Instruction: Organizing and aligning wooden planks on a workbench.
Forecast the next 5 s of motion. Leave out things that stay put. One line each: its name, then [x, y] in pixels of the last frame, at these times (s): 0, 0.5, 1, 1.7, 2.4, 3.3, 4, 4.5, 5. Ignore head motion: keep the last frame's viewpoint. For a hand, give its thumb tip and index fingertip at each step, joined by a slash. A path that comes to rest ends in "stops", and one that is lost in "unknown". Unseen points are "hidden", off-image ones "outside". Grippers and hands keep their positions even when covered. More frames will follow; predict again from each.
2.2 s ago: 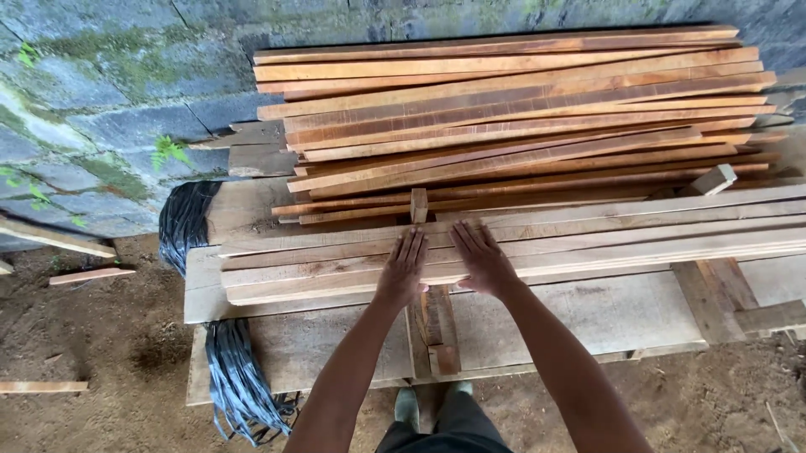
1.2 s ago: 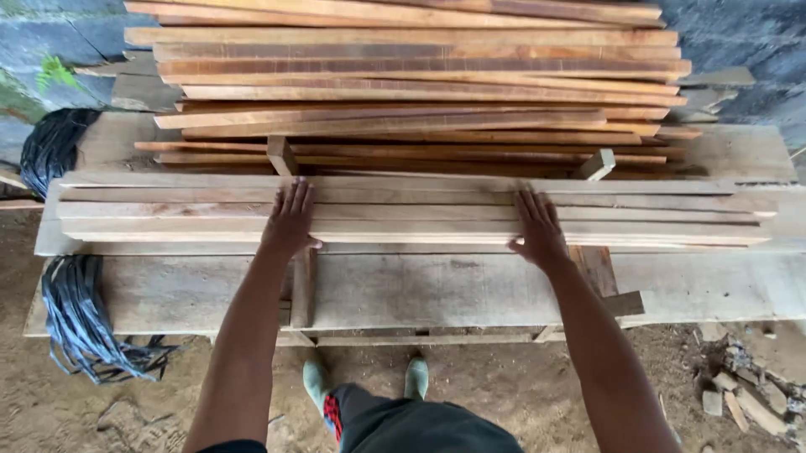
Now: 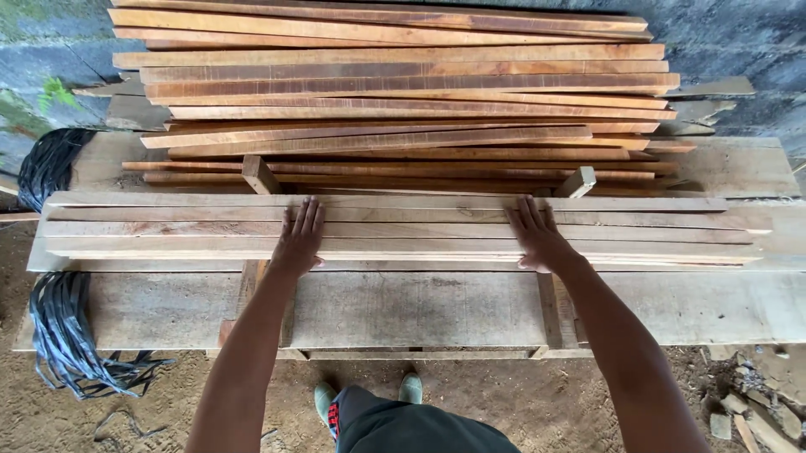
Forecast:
pale wooden plank stack: [409, 248] [408, 247] [408, 247] [411, 255] [407, 255] [406, 269] stops
pinkish plank stack with reddish knots: [409, 232] [409, 231] [410, 231] [413, 237] [408, 231] [410, 211] stops
left hand: [315, 262]/[321, 204] [320, 265]/[322, 204] [321, 261]/[324, 203] [316, 267]/[336, 222] [314, 260]/[337, 223] [313, 270]/[335, 234] [315, 285]/[332, 243] [327, 281]/[328, 263] [332, 285]/[332, 269]
right hand: [521, 266]/[507, 207] [520, 263]/[508, 207] [520, 267]/[510, 207] [520, 265]/[508, 229] [515, 264]/[506, 225] [518, 280]/[516, 242] [520, 287]/[522, 253] [521, 284]/[525, 260] [517, 287]/[520, 272]

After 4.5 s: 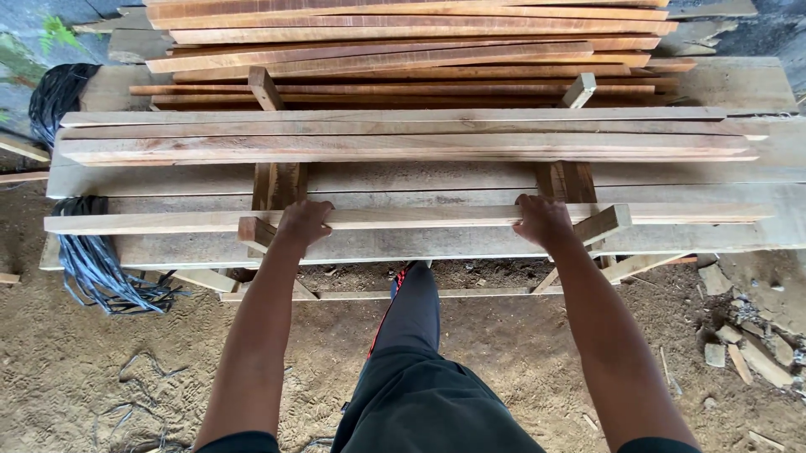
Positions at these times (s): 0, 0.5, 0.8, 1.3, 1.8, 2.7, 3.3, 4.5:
left hand: [327, 231]/[327, 214] [331, 235]/[331, 220] [381, 215]/[363, 226] [400, 209]/[381, 229] [332, 211]/[318, 231] [330, 209]/[318, 226] [331, 208]/[321, 226] [354, 179]/[347, 185]
right hand: [517, 229]/[521, 206] [513, 231]/[516, 217] [458, 216]/[479, 222] [418, 213]/[438, 229] [515, 212]/[529, 232] [519, 207]/[531, 225] [522, 210]/[535, 228] [514, 178]/[517, 186]

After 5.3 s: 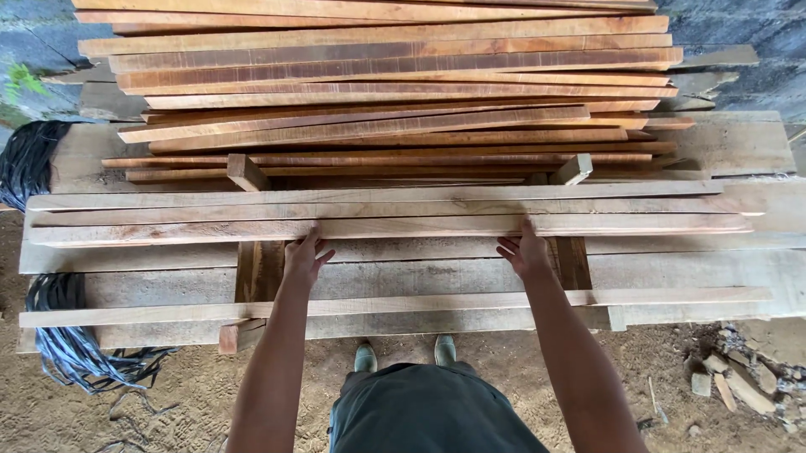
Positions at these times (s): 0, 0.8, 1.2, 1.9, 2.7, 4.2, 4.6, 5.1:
pinkish plank stack with reddish knots: [398, 226] [397, 230] [400, 234] [395, 236] [395, 238] [385, 279] stops
left hand: [317, 222]/[316, 233] [315, 223]/[315, 234] [315, 228]/[317, 239] [303, 227]/[288, 251] [324, 231]/[305, 226] [319, 269]/[300, 265] [326, 274]/[302, 276] [395, 304]/[386, 267]
right hand: [529, 216]/[523, 230] [529, 216]/[527, 235] [534, 218]/[524, 229] [534, 219]/[540, 238] [487, 235]/[504, 233] [492, 271]/[513, 265] [494, 299]/[511, 270] [429, 309]/[425, 269]

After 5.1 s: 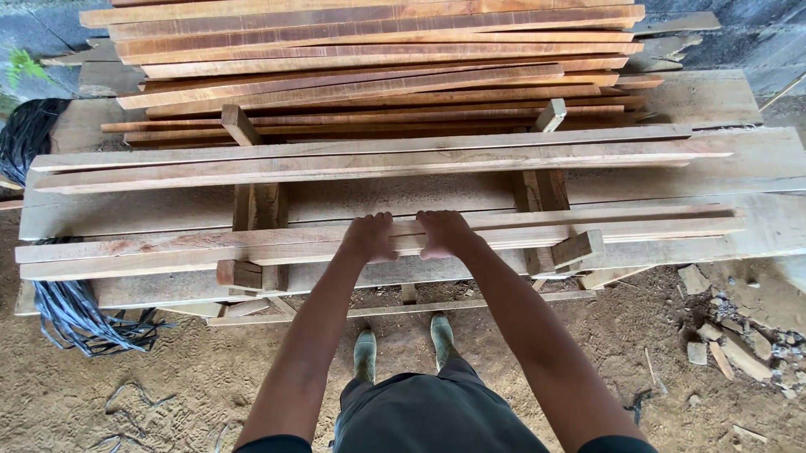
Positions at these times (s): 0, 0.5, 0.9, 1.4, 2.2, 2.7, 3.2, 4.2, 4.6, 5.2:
pinkish plank stack with reddish knots: [385, 228] [387, 227] [386, 230] [390, 230] [392, 226] [393, 226] [384, 224] [362, 230] [378, 232] [378, 232]
left hand: [393, 259]/[384, 225] [317, 265]/[306, 227] [304, 267]/[297, 237] [333, 261]/[311, 232] [351, 227]/[340, 241] [343, 226]/[340, 239] [343, 222]/[350, 227] [336, 219]/[347, 227] [333, 219]/[347, 217] [315, 176]/[314, 196]
right hand: [426, 258]/[421, 223] [493, 252]/[490, 212] [508, 250]/[506, 218] [482, 211]/[497, 226] [478, 215]/[491, 231] [480, 214]/[493, 224] [473, 213]/[488, 225] [482, 216]/[480, 224] [474, 222]/[480, 218] [495, 164]/[499, 184]

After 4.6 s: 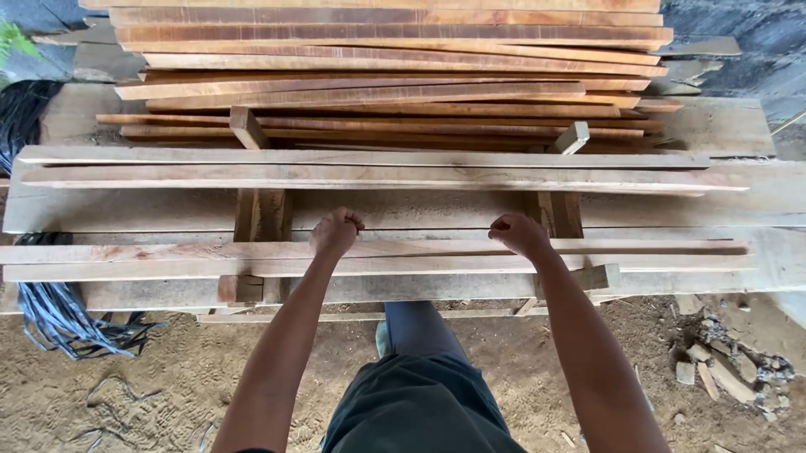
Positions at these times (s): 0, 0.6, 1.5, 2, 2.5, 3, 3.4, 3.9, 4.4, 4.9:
tan wooden plank stack: [393, 176] [393, 176] [409, 186] [408, 198] [407, 194] [406, 191] [407, 199] stops
left hand: [348, 228]/[362, 225] [329, 181]/[326, 201] [319, 178]/[324, 192] [316, 189]/[322, 202] [300, 191]/[290, 186] [339, 215]/[316, 186] [319, 215]/[311, 197] [308, 218]/[308, 205] [306, 222]/[310, 209] [322, 223]/[308, 210]
right hand: [489, 236]/[494, 232] [513, 179]/[513, 197] [524, 174]/[513, 188] [523, 184]/[512, 197] [527, 181]/[541, 175] [473, 206]/[488, 191] [487, 211]/[491, 194] [486, 217]/[494, 206] [490, 220]/[496, 211] [477, 222]/[492, 204]

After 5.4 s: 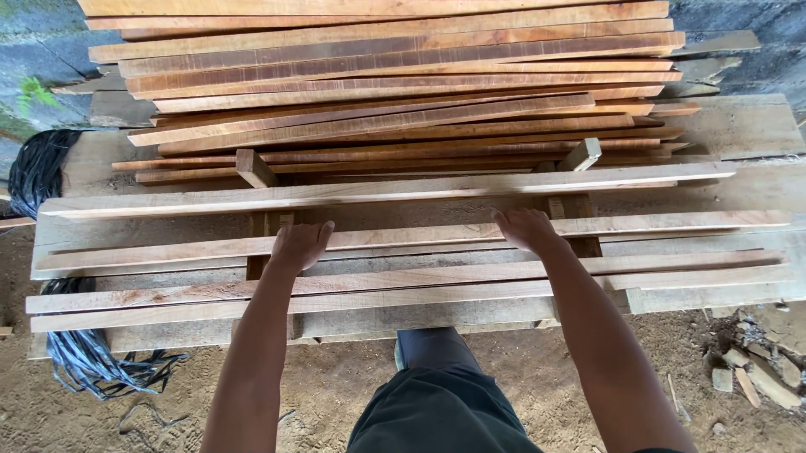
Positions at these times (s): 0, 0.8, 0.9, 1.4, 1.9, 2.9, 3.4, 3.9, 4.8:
tan wooden plank stack: [413, 235] [409, 259] [409, 259] [407, 257] [408, 257] [402, 259] [408, 256] stops
left hand: [331, 222]/[321, 245] [324, 251]/[315, 273] [326, 254]/[315, 274] [339, 254]/[333, 261] [346, 269]/[325, 258] [342, 264]/[331, 255] [329, 256]/[327, 260] [346, 253]/[340, 261] [344, 250]/[334, 257]
right hand: [491, 213]/[511, 241] [498, 244]/[514, 268] [496, 243]/[510, 267] [499, 239]/[509, 245] [509, 258]/[521, 246] [517, 250]/[528, 243] [518, 242]/[525, 245] [496, 242]/[511, 261] [523, 232]/[530, 238]

